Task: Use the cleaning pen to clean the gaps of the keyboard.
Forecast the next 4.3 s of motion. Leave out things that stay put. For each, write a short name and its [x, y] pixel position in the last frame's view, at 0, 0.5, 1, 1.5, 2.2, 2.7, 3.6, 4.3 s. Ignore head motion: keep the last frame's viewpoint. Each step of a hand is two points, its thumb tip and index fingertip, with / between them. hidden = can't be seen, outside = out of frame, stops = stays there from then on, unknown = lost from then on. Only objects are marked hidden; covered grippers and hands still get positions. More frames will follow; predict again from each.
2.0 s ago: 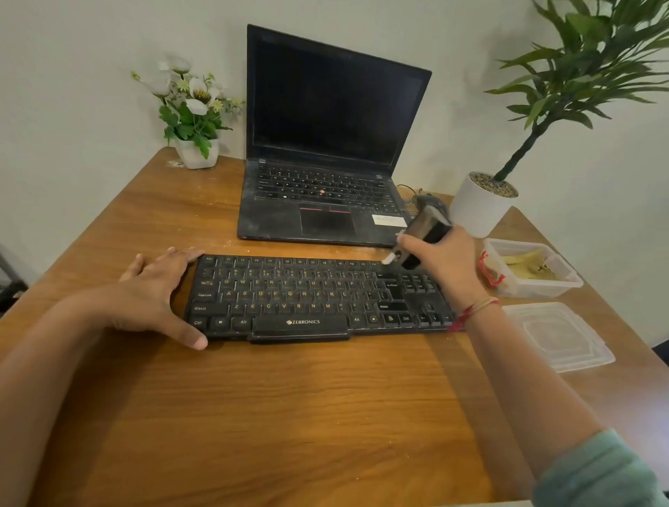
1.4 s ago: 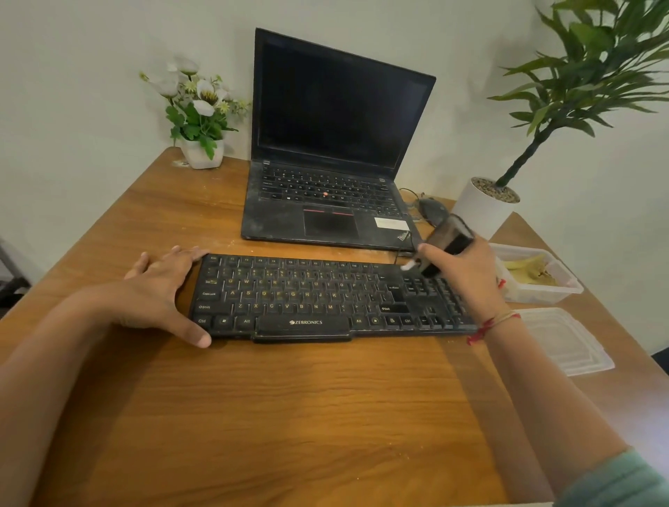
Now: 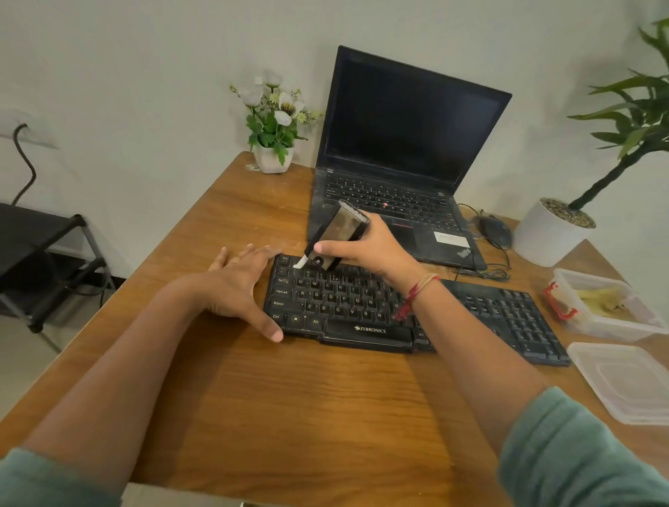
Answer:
black cleaning pen with white tip: [339, 233] [414, 242] [494, 254] [324, 211] [301, 226] [291, 247] [322, 290] [336, 295]
left hand: [284, 337]/[285, 246] [282, 338]/[285, 247] [283, 338]/[285, 248] [272, 346]/[281, 241] [280, 341]/[279, 244] [276, 335]/[280, 247] [269, 343]/[287, 247] [270, 341]/[285, 247]
right hand: [317, 249]/[324, 227] [392, 258]/[394, 237] [476, 272]/[470, 241] [297, 221]/[314, 201] [277, 236]/[290, 220] [266, 261]/[283, 249] [293, 306]/[304, 289] [308, 316]/[318, 289]

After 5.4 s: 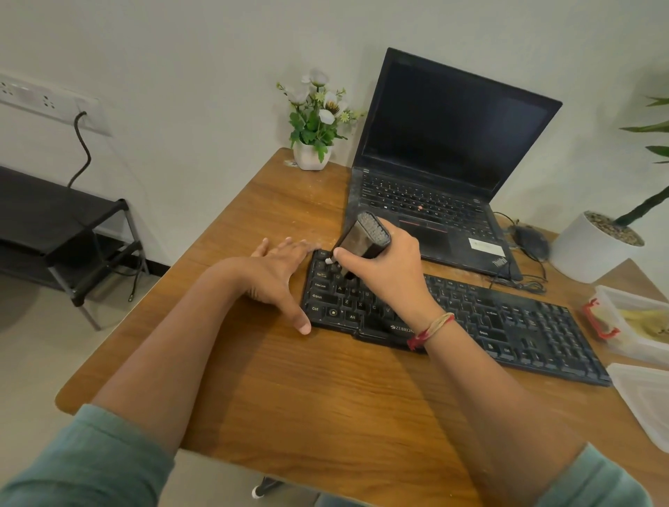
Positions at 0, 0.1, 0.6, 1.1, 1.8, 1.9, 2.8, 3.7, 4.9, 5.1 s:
black cleaning pen with white tip: [362, 240] [361, 240] [354, 218] [374, 220] [399, 237] [426, 242] [579, 268] [369, 239] [424, 253] [429, 253]
left hand: [311, 330]/[324, 244] [310, 330]/[324, 243] [311, 329]/[326, 243] [313, 333]/[325, 244] [313, 336]/[327, 243] [318, 336]/[327, 244] [328, 337]/[337, 245] [317, 335]/[328, 244] stops
right hand: [336, 248]/[349, 239] [335, 247]/[350, 240] [331, 228]/[346, 220] [351, 224]/[364, 211] [381, 252]/[381, 234] [407, 258]/[405, 238] [555, 284]/[556, 266] [351, 257]/[353, 240] [408, 267]/[404, 247] [410, 269]/[407, 251]

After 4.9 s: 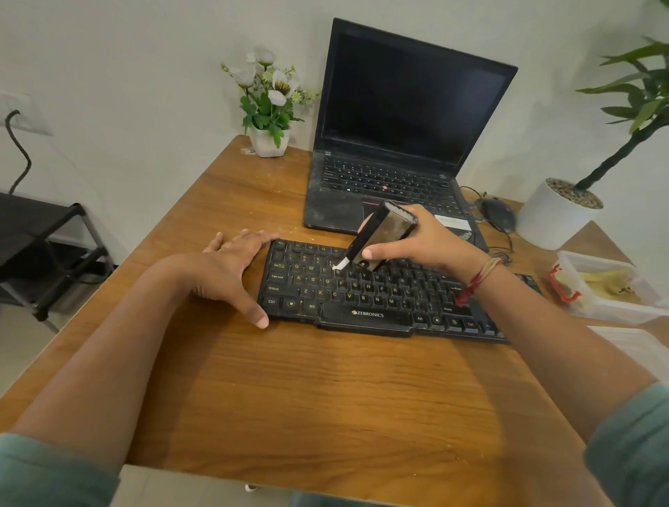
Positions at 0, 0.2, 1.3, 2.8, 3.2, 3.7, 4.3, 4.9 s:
black cleaning pen with white tip: [383, 233] [387, 233] [519, 249] [445, 249] [509, 263] [472, 228] [325, 241] [430, 257]
right hand: [366, 249]/[363, 229] [369, 251]/[366, 233] [503, 268]/[497, 249] [424, 267]/[421, 246] [498, 282]/[482, 255] [448, 256]/[441, 228] [304, 262]/[307, 244] [410, 277]/[405, 256]

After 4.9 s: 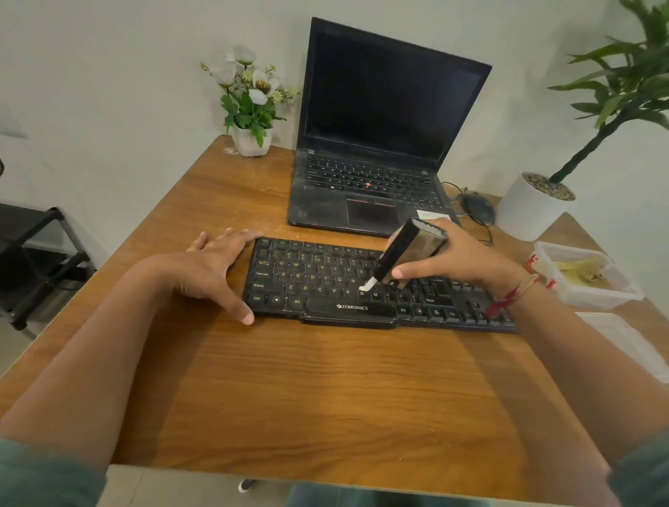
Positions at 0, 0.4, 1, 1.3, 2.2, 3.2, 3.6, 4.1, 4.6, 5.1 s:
black cleaning pen with white tip: [410, 250] [463, 263] [516, 243] [341, 242] [434, 268] [343, 259] [305, 274] [398, 291] [498, 302] [397, 309]
right hand: [392, 270]/[387, 250] [449, 281]/[438, 257] [490, 260]/[486, 243] [323, 264]/[321, 239] [417, 289]/[408, 265] [316, 284]/[321, 254] [281, 297]/[286, 267] [373, 312]/[374, 285] [472, 323]/[472, 299] [365, 311]/[385, 307]

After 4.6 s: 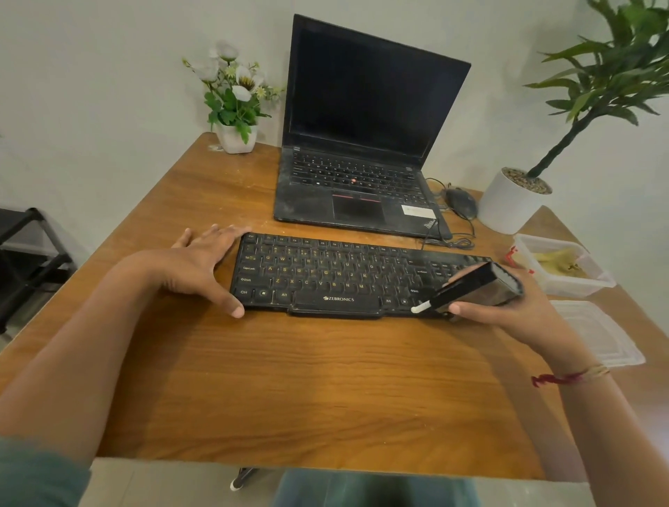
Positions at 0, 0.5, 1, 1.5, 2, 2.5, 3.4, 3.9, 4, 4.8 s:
black cleaning pen with white tip: [478, 290] [381, 299] [367, 325] [457, 332] [528, 331] [573, 335] [468, 326] [530, 329] [525, 329] [484, 331]
right hand: [454, 310]/[453, 288] [350, 301]/[369, 297] [332, 324]/[350, 299] [423, 322]/[442, 310] [501, 319]/[518, 313] [544, 317]/[567, 316] [435, 317]/[459, 310] [502, 315]/[519, 310] unknown

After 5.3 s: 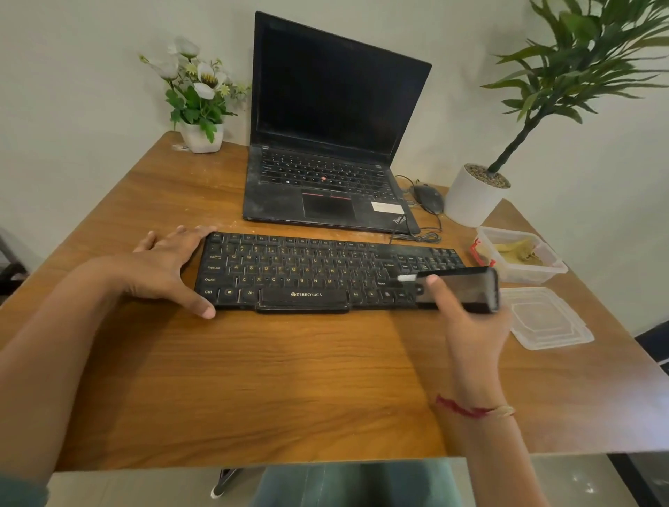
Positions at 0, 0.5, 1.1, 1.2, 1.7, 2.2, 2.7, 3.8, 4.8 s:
black cleaning pen with white tip: [457, 290] [432, 287] [433, 287] [443, 285] [457, 287] [495, 290] [461, 279] [460, 279] [469, 278]
right hand: [431, 276]/[446, 271] [416, 270]/[428, 270] [415, 273]/[434, 270] [423, 271]/[442, 268] [438, 274]/[455, 270] [473, 275]/[486, 271] [442, 267]/[456, 261] stops

